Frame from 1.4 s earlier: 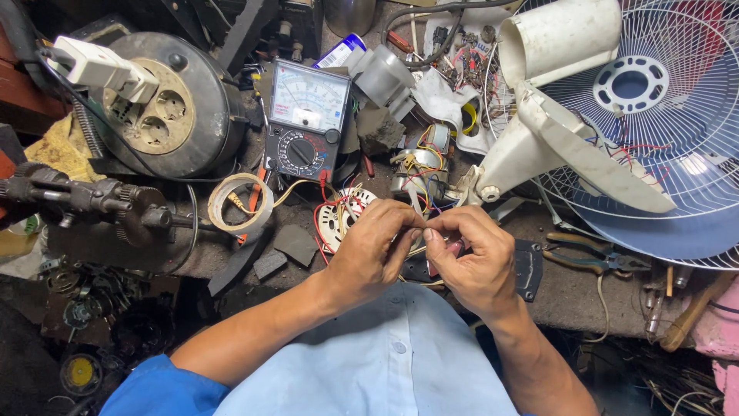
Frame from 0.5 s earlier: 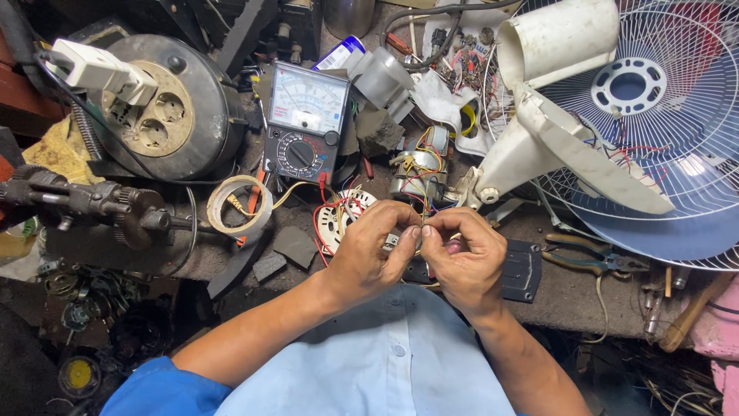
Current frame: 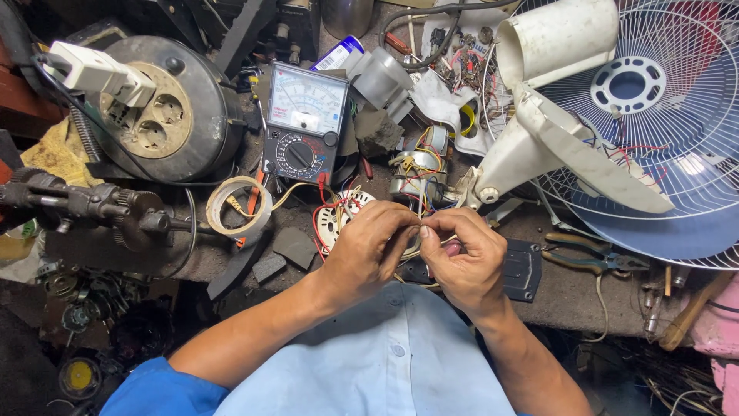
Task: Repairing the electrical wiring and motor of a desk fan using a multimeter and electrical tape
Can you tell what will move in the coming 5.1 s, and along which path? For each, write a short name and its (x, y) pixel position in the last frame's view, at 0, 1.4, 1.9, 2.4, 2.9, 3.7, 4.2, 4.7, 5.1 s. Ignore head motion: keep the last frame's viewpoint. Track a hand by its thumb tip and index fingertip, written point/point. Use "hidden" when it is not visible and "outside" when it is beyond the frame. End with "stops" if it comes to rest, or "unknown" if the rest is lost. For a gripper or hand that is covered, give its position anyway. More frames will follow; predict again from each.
clear adhesive tape strip: (420, 222) (419, 226) (419, 225) (418, 224) (426, 214) (433, 218) (451, 215) (476, 174) (482, 168)
white tape backing strip: (420, 222) (419, 226) (418, 225) (417, 227) (416, 226) (393, 210) (406, 216) (361, 211) (361, 211)
bundle of colored motor wires: (423, 169) (423, 169) (423, 169) (423, 169) (423, 169) (423, 169) (423, 169) (443, 171) (445, 160)
left hand: (416, 226)/(421, 225) (413, 230)/(413, 232) (414, 231)/(416, 231) (409, 224)/(412, 227) (406, 225)/(409, 227) (367, 204)/(367, 210) (413, 236)/(405, 221) (449, 188)/(450, 183) (446, 191)/(449, 188)
right hand: (426, 224)/(424, 225) (422, 232)/(421, 239) (423, 231)/(422, 235) (430, 225)/(429, 230) (424, 230)/(424, 235) (450, 218)/(455, 223) (464, 214)/(470, 221) (493, 177)/(494, 179) (496, 177)/(500, 181)

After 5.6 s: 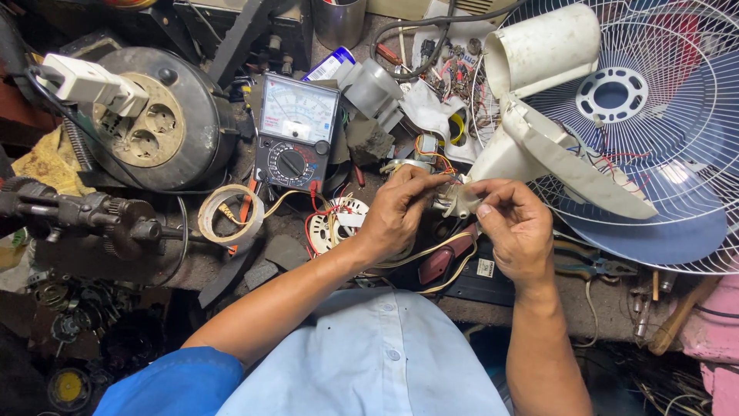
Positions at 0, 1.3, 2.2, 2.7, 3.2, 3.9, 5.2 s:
clear adhesive tape strip: (466, 194) (452, 188) (447, 190) (436, 197) (426, 202) stops
left hand: (434, 190)/(448, 178) (442, 201)/(443, 195) (446, 203)/(433, 194) (447, 213)/(449, 180) (424, 206)/(424, 195) (419, 204)/(418, 208) (418, 198)/(418, 199)
right hand: (475, 206)/(483, 211) (461, 195)/(462, 195) (456, 196)/(460, 195) (444, 202)/(446, 197) (435, 200)/(434, 195) (430, 210)/(436, 197) (425, 205)/(424, 201)

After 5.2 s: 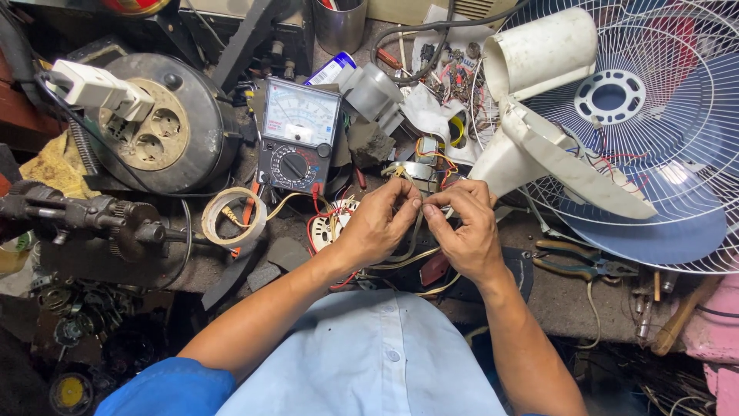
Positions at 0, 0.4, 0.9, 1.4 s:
left hand: (419, 201)/(419, 201) (418, 201)/(417, 203) (413, 208)/(412, 209) (415, 218)/(411, 216)

